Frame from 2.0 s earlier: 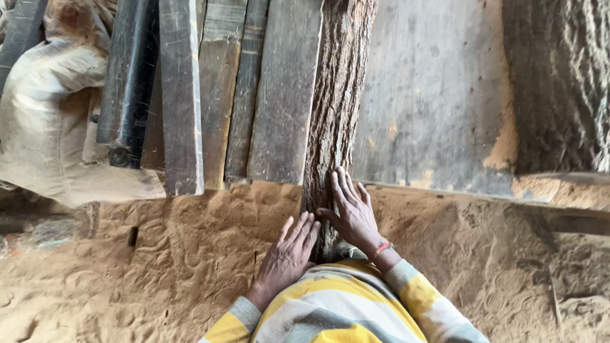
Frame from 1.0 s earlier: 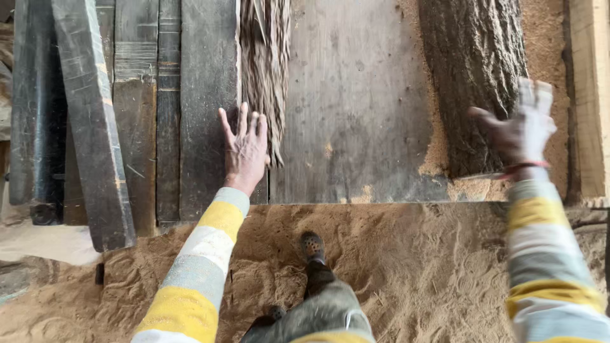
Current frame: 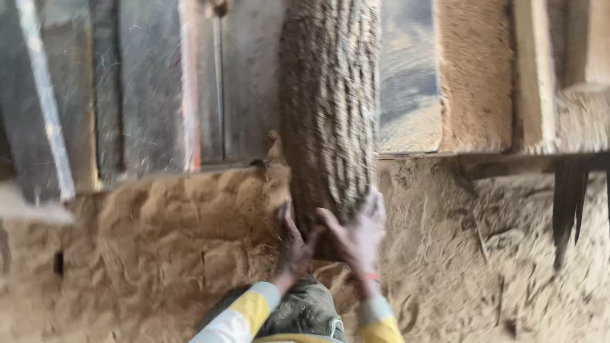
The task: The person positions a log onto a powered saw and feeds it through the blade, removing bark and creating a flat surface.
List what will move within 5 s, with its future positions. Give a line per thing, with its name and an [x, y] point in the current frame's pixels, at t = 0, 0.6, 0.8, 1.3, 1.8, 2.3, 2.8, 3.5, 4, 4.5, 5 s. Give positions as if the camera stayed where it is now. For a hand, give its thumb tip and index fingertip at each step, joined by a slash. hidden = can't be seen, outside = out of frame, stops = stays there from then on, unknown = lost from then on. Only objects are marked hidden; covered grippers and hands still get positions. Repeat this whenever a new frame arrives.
log with deeply furrowed bark: [330, 119] [298, 185] [291, 237] [279, 278] [261, 242] [253, 187] [253, 126] [254, 70] [255, 48] [255, 18] outside
left hand: [319, 224]/[287, 197] [302, 264]/[307, 264] [291, 317]/[288, 305] outside/[289, 341] outside/[261, 307] [307, 320]/[266, 275] [308, 269]/[269, 224] [303, 196]/[260, 151] [293, 158]/[251, 115] [291, 114]/[245, 66] [275, 119]/[242, 99]
right hand: [320, 214]/[376, 188] [330, 285]/[368, 239] [315, 338]/[358, 286] outside/[338, 318] [297, 317]/[317, 278] [297, 266]/[317, 228] [299, 217]/[316, 180] [290, 143]/[312, 106] [281, 104]/[303, 69] [278, 55]/[298, 20] outside

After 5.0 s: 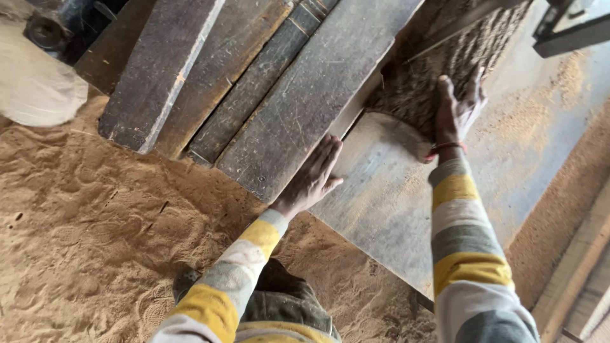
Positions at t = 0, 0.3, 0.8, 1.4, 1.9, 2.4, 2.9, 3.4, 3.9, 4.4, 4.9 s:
log with deeply furrowed bark: [443, 57] [459, 31] [469, 12] [459, 52] outside [434, 88] [331, 231] [257, 267] [248, 267] [237, 289] [262, 261]
left hand: [345, 178]/[338, 140] [346, 172]/[339, 135] [344, 167]/[336, 127] [346, 173]/[340, 135] [345, 170]/[338, 130] [331, 172]/[327, 130] [230, 288]/[235, 285] outside/[156, 322] [155, 335]/[153, 324] outside/[162, 327] [162, 322]/[178, 307]
right hand: [444, 77]/[485, 65] [459, 50]/[496, 36] [478, 18]/[514, 3] [443, 84]/[481, 77] [489, 22]/[513, 14] [414, 120]/[454, 113] [296, 309]/[320, 292] outside outside outside outside

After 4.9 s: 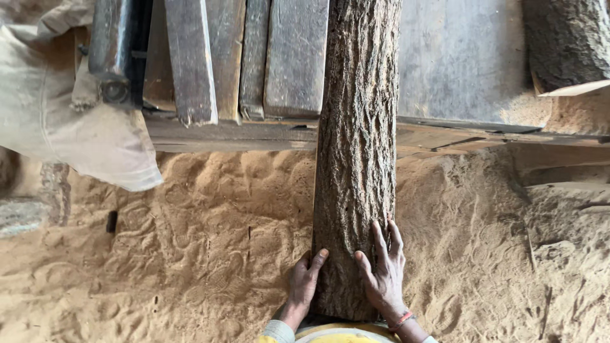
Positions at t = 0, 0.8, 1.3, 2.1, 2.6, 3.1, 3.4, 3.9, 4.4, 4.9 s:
log with deeply furrowed bark: [357, 152] [351, 104] [349, 71] [352, 18] outside outside outside outside outside [361, 30]
left hand: [324, 252]/[326, 252] [335, 264]/[305, 212] [325, 213]/[324, 174] [325, 126]/[316, 91] [328, 82]/[312, 50] [328, 60]/[312, 32] [320, 56]/[304, 24] [323, 55]/[308, 24] [325, 47]/[309, 18] [333, 109]/[306, 93]
right hand: [359, 253]/[377, 223] [359, 196]/[373, 165] [358, 147]/[374, 119] [357, 64]/[372, 36] [353, 23]/outside [352, 0]/outside outside outside outside [355, 128]/[380, 102]

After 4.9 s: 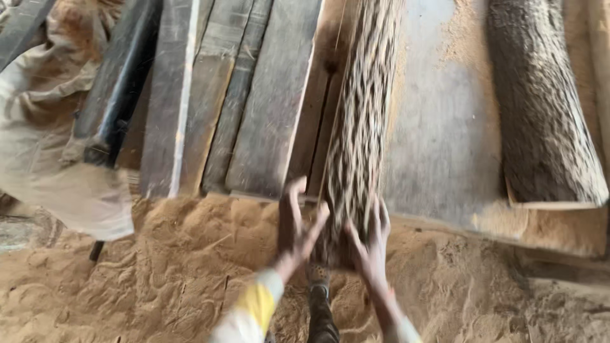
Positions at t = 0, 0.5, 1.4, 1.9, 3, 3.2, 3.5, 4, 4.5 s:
log with deeply furrowed bark: [362, 129] [345, 251] [313, 274] [308, 260] [317, 173] [322, 155] [323, 136] [325, 107] [330, 86]
left hand: [322, 212]/[302, 183] outside outside outside [285, 339]/[282, 289] [290, 314]/[286, 271] [292, 279]/[287, 235] [296, 208]/[288, 165] [307, 165]/[295, 119]
right hand: [348, 224]/[378, 198] outside outside outside/[329, 337] [318, 244]/[334, 218] [321, 223]/[337, 198] [325, 190]/[339, 169] [331, 159]/[343, 141] [335, 127]/[346, 114]

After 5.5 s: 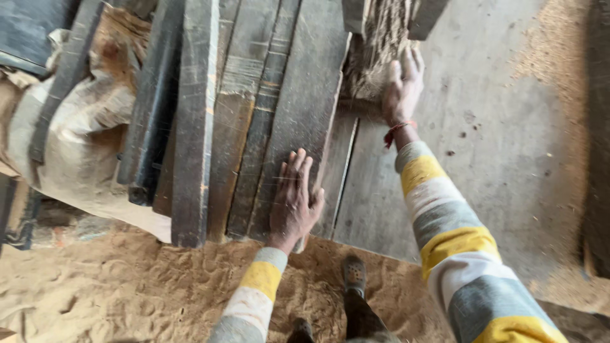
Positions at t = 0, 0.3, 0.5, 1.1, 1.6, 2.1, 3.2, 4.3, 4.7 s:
log with deeply furrowed bark: [379, 52] [387, 37] [399, 31] [361, 223] [329, 303] [310, 307] [299, 250] [363, 135] [385, 108]
half log with finer gray bark: [598, 148] [598, 148] [598, 148] [598, 148] [598, 148] [598, 148] [598, 148] [598, 148] outside
left hand: [320, 188]/[307, 155] [324, 182]/[312, 149] [325, 183]/[312, 149] [319, 303]/[299, 249] outside outside outside/[255, 334] [320, 237]/[307, 200] [361, 196]/[358, 168]
right hand: [399, 62]/[410, 47] [410, 28]/[418, 23] [416, 8]/[421, 13] [366, 305]/[377, 278] outside outside [282, 328]/[314, 289] outside outside

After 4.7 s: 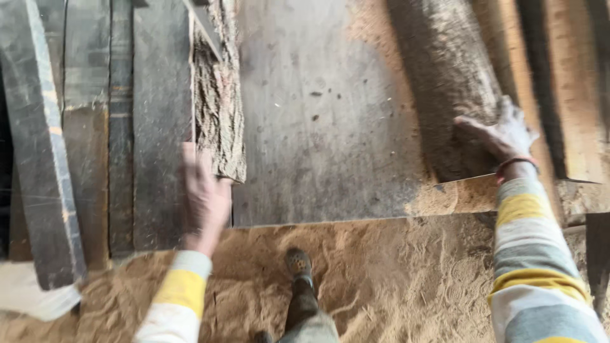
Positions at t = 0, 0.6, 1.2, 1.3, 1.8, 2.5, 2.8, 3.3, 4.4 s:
log with deeply furrowed bark: [218, 95] [185, 92] hidden hidden hidden hidden hidden hidden hidden
half log with finer gray bark: [453, 86] [339, 145] [272, 221] [270, 220] [274, 189] [273, 150] [271, 134] [270, 118] [262, 70]
left hand: [235, 181]/[215, 153] [306, 302]/[277, 237] outside outside outside/[236, 313] [278, 283]/[230, 249] [273, 257]/[227, 225] [271, 229]/[222, 196] [256, 154]/[214, 122]
right hand: [456, 123]/[505, 97] [295, 249]/[358, 226] outside/[297, 326] outside/[298, 327] [270, 315]/[306, 273] [266, 236]/[300, 200] [263, 212]/[295, 177] [258, 185]/[292, 151] [247, 110]/[276, 80]

